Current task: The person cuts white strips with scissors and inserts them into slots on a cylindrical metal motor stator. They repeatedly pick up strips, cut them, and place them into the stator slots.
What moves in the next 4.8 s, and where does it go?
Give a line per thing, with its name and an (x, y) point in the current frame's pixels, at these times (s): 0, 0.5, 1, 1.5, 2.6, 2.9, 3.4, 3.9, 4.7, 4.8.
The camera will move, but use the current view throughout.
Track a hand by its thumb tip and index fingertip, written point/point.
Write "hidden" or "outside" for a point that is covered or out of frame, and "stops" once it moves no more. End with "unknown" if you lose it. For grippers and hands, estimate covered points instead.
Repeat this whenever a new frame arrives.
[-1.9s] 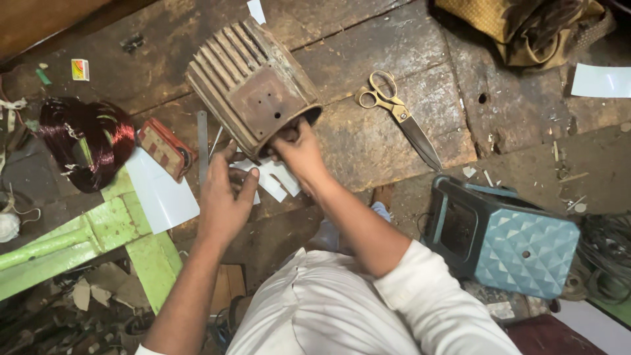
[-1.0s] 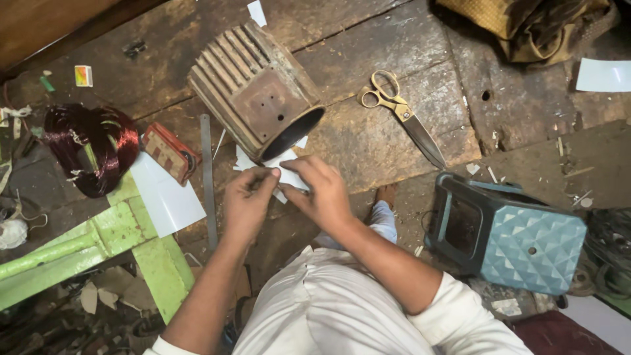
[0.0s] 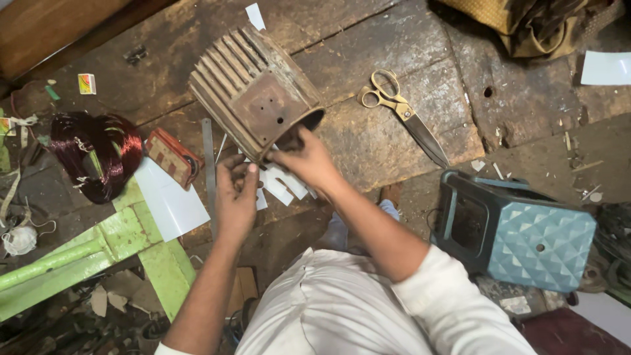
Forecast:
brown ribbed metal motor stator: (256, 94) (256, 94) (256, 94) (256, 94) (256, 94) (256, 94) (256, 94) (257, 89) (320, 39) (321, 37)
white insulation strip: hidden hidden hidden hidden (308, 179) (289, 193) (317, 196) (366, 141) (431, 159) (431, 166)
left hand: (254, 168)/(241, 159) (198, 140)/(189, 133) (187, 72)/(204, 68) (189, 74)/(207, 65) (236, 149)/(216, 144) (296, 186)/(292, 176) (312, 186)/(313, 176) (300, 138)/(267, 90) outside outside
right hand: (278, 155)/(282, 141) (281, 154)/(284, 156) (274, 150)/(279, 143) (279, 143)/(287, 130) (341, 194)/(329, 180) (317, 190)/(308, 178) (323, 198)/(324, 186) (402, 134)/(406, 126) (471, 167)/(477, 160) (471, 172)/(477, 165)

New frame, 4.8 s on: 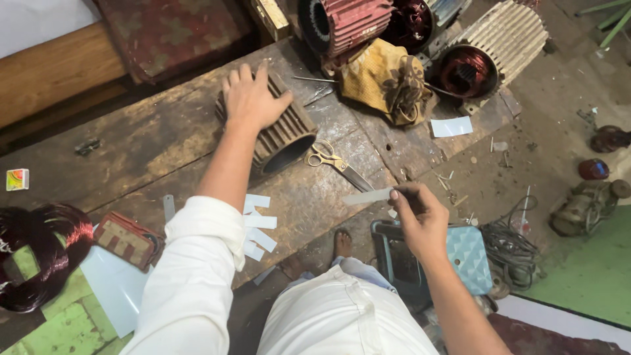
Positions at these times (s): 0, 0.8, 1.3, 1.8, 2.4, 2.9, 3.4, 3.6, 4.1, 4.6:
brown ribbed metal motor stator: (268, 124) (247, 134) (242, 129) stops
white insulation strip: (368, 197) (356, 186) (346, 187) (345, 211) (354, 220) (334, 225) (317, 230) (317, 234) (315, 240) (310, 239)
left hand: (290, 93)/(263, 60) (244, 89)/(221, 71) (346, 195)/(338, 190) (335, 215)/(333, 209) (334, 210)/(326, 207) (308, 211)/(298, 207) (312, 230)/(294, 211) (316, 228)/(299, 215) (303, 215)/(301, 208) (297, 219)/(295, 212)
right hand: (394, 194)/(395, 190) (378, 167)/(374, 158) (357, 183)/(352, 176) (366, 215)/(358, 205) (356, 202)/(344, 195) (346, 216)/(347, 210) (347, 221)/(348, 208) (340, 228)/(339, 215) (339, 239)/(337, 224) (332, 243)/(332, 230)

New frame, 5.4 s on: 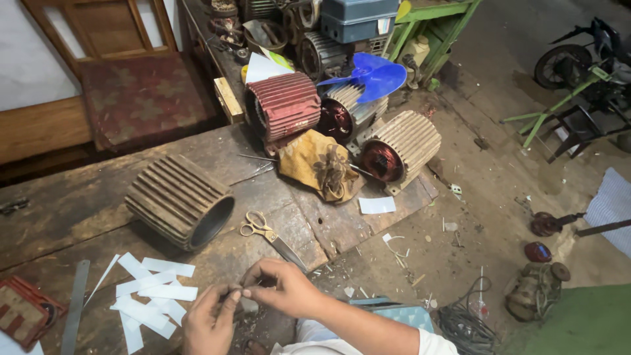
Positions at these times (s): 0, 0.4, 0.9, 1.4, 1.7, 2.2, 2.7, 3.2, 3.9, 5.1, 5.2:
brass-handled scissors: (270, 236) (258, 230) (270, 258) (270, 254) (274, 253) (273, 254) (265, 255) (260, 248) (258, 260) (266, 242) (266, 242)
white insulation strip: (246, 301) (200, 267) (218, 274) (219, 273) (219, 272) (249, 267) (250, 267) (204, 278) (215, 276) (217, 275) (216, 260)
left hand: (235, 294)/(233, 288) (238, 270)/(240, 262) (247, 285)/(243, 267) (248, 292)/(244, 267) (249, 284)/(247, 268) (250, 298)/(258, 288) (236, 258)/(238, 255) (239, 271)/(239, 266) (243, 293)/(239, 272) (203, 277)/(198, 271) (193, 275)/(186, 269)
right hand: (247, 295)/(250, 287) (259, 248)/(261, 220) (255, 262)/(259, 250) (253, 263)/(254, 254) (257, 255)/(253, 248) (243, 257)/(243, 262) (249, 257)/(254, 252) (252, 250)/(256, 237) (249, 265)/(242, 257) (222, 284)/(214, 263) (217, 269)/(214, 251)

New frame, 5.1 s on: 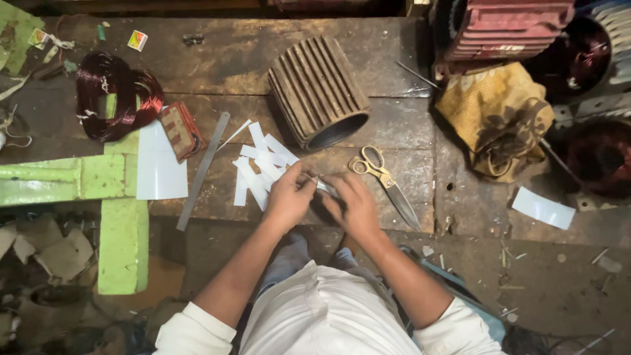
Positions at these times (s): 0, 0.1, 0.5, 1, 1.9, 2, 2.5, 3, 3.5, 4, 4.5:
white insulation strip: (324, 186) (330, 172) (331, 143) (324, 142) hidden hidden hidden hidden hidden hidden hidden
white insulation strip: (281, 149) (281, 149) (281, 149) (281, 149) (281, 149) (281, 149) (281, 149) (285, 155) (312, 186) (301, 193) (315, 214)
left hand: (312, 181)/(310, 173) (305, 175)/(301, 165) (271, 180)/(267, 169) (268, 178)/(263, 168) (274, 60)/(266, 55) (279, 55)/(281, 56) (282, 55)/(285, 59) (270, 83)/(240, 71) (313, 224)/(320, 212) (316, 210)/(314, 196) (310, 210)/(309, 203)
right hand: (325, 198)/(327, 175) (327, 180)/(332, 163) (322, 139)/(323, 136) (321, 145)/(327, 138) (323, 146)/(328, 142) (322, 145)/(327, 140) (327, 135)/(339, 128) (303, 180)/(302, 167) (337, 233)/(328, 219) (333, 218)/(326, 205) (324, 227)/(321, 215)

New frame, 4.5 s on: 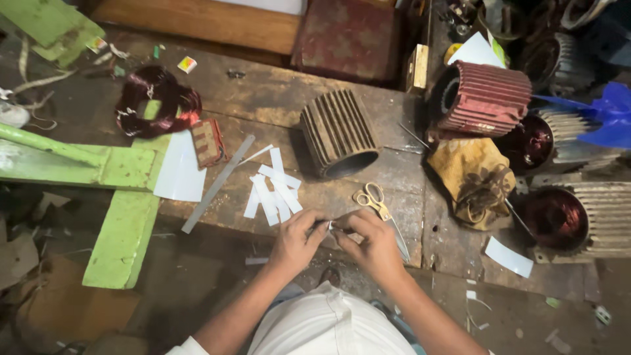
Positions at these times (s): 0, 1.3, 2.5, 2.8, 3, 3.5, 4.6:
brass-handled scissors: (383, 212) (383, 212) (383, 212) (383, 212) (383, 212) (383, 212) (365, 216)
white insulation strip: (330, 227) (313, 262) (328, 230) (326, 232) (323, 233) (322, 253) (329, 209)
left hand: (325, 224)/(324, 218) (309, 230)/(311, 225) (319, 231)/(317, 225) (315, 234)/(317, 226) (314, 232)/(318, 225) (325, 228)/(326, 220) (343, 234)/(346, 224)
right hand: (338, 238)/(338, 227) (321, 238)/(319, 229) (339, 235)/(341, 228) (334, 234)/(335, 226) (330, 240)/(330, 229) (343, 228)/(345, 223) (358, 215)/(369, 205)

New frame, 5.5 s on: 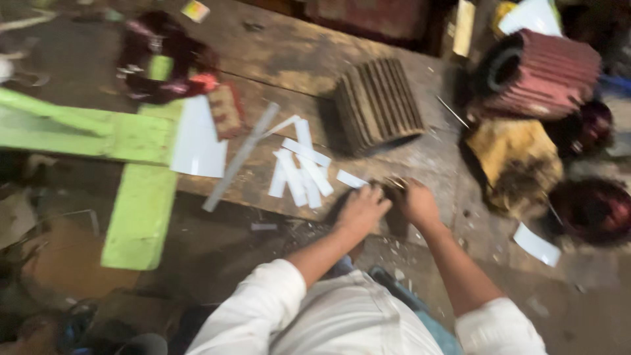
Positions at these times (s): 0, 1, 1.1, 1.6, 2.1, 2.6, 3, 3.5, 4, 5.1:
brass-handled scissors: (399, 187) (424, 208) (422, 209) (406, 208) (404, 216) (412, 200) stops
white insulation strip: (352, 180) (349, 160) (346, 174) (357, 190) (356, 189) (361, 194) (366, 198) hidden hidden hidden
left hand: (379, 210)/(388, 199) (389, 182)/(388, 176) (385, 193)/(385, 191) (367, 220)/(376, 198) (371, 220)/(376, 207) (378, 193)/(383, 186) (355, 188)/(352, 183) (318, 183)/(313, 172) (312, 188)/(304, 176) (358, 73)/(340, 61)
right hand: (391, 186)/(395, 174) (404, 191)/(410, 191) (407, 192)/(413, 194) (393, 193)/(394, 182) (392, 199)/(391, 190) (389, 203)/(411, 184) (366, 206)/(374, 190) (371, 143)/(375, 142) (365, 145)/(375, 144) (367, 151)/(371, 149)

